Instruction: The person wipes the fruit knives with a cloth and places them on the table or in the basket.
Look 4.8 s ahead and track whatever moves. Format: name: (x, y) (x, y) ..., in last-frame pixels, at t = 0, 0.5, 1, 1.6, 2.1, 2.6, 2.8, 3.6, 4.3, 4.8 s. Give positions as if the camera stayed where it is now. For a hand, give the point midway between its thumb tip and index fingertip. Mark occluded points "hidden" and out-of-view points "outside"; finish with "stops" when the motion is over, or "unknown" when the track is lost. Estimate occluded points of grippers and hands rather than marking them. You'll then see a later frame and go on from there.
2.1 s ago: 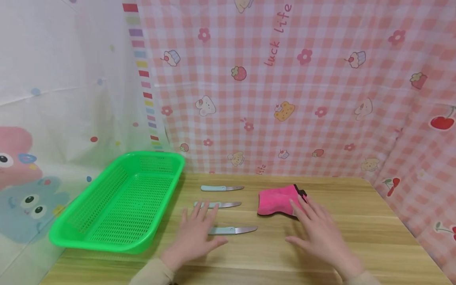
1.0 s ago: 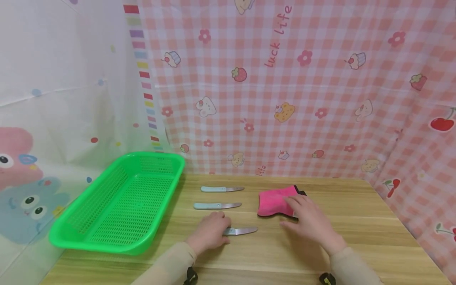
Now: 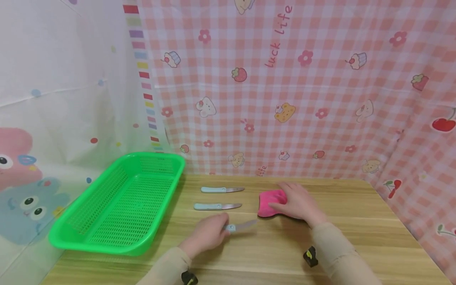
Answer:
light blue fruit knife: (232, 228) (228, 221) (226, 222) (225, 217) (226, 212) (226, 205) (227, 202) (238, 204) (244, 208) (245, 208)
pink cloth with black trim: (275, 202) (275, 202) (276, 203) (277, 204) (279, 206) (282, 209) (282, 208) (263, 198) (260, 201) (267, 193)
left hand: (227, 226) (223, 221) (222, 222) (222, 217) (224, 212) (224, 205) (226, 203) (236, 201) (242, 204) (243, 206)
right hand: (269, 191) (263, 193) (263, 198) (265, 201) (267, 201) (270, 205) (271, 203) (255, 195) (251, 197) (257, 190)

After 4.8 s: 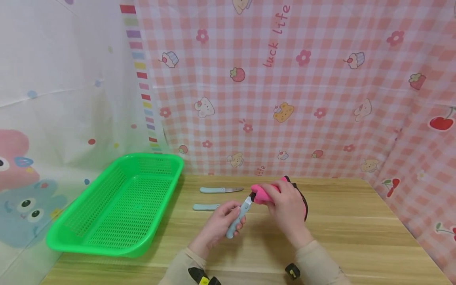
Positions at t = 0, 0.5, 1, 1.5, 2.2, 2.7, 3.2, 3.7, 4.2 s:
pink cloth with black trim: (266, 193) (272, 189) (277, 190) (270, 197) (257, 203) (258, 202) (264, 194) (271, 191) (276, 192)
right hand: (256, 190) (264, 186) (271, 186) (260, 194) (248, 198) (248, 198) (254, 191) (262, 188) (270, 187)

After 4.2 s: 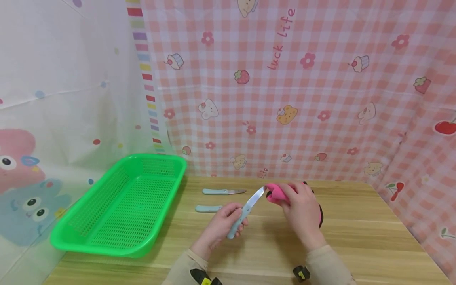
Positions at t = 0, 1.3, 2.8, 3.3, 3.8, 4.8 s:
light blue fruit knife: (246, 211) (244, 209) (247, 212) (244, 212) (239, 210) (235, 198)
pink cloth with black trim: (279, 194) (261, 206) (275, 193) (286, 194) (290, 199) (283, 203)
left hand: (244, 208) (243, 206) (245, 210) (242, 209) (238, 207) (234, 197)
right hand: (273, 189) (251, 203) (267, 189) (279, 190) (285, 194) (276, 198)

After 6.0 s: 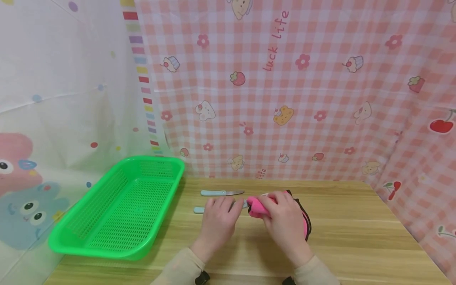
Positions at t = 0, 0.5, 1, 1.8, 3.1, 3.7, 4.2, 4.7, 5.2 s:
pink cloth with black trim: (263, 207) (276, 200) (282, 199) (268, 204) (272, 201) (280, 199) (282, 200) (277, 202) (265, 206)
right hand: (253, 202) (267, 197) (275, 195) (259, 200) (265, 196) (275, 193) (278, 194) (272, 197) (257, 202)

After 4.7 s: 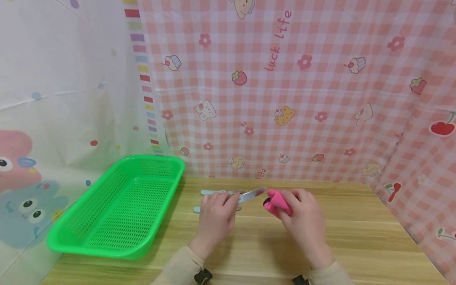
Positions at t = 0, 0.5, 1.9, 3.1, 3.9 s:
light blue fruit knife: (236, 200) (240, 201) (242, 207) (188, 171) (142, 174)
pink cloth with black trim: (278, 203) (266, 207) (280, 200) (296, 210) (300, 212)
left hand: (237, 196) (241, 197) (243, 203) (190, 170) (146, 172)
right hand: (272, 198) (258, 202) (275, 195) (289, 202) (292, 204)

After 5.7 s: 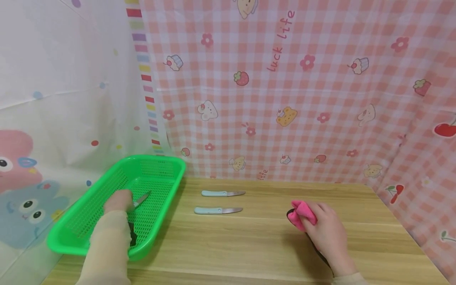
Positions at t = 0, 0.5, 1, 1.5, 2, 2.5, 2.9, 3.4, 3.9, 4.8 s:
light blue fruit knife: (219, 211) (219, 211) (219, 211) (219, 211) (219, 211) (219, 211) (219, 211) (220, 212) (222, 213) (227, 204)

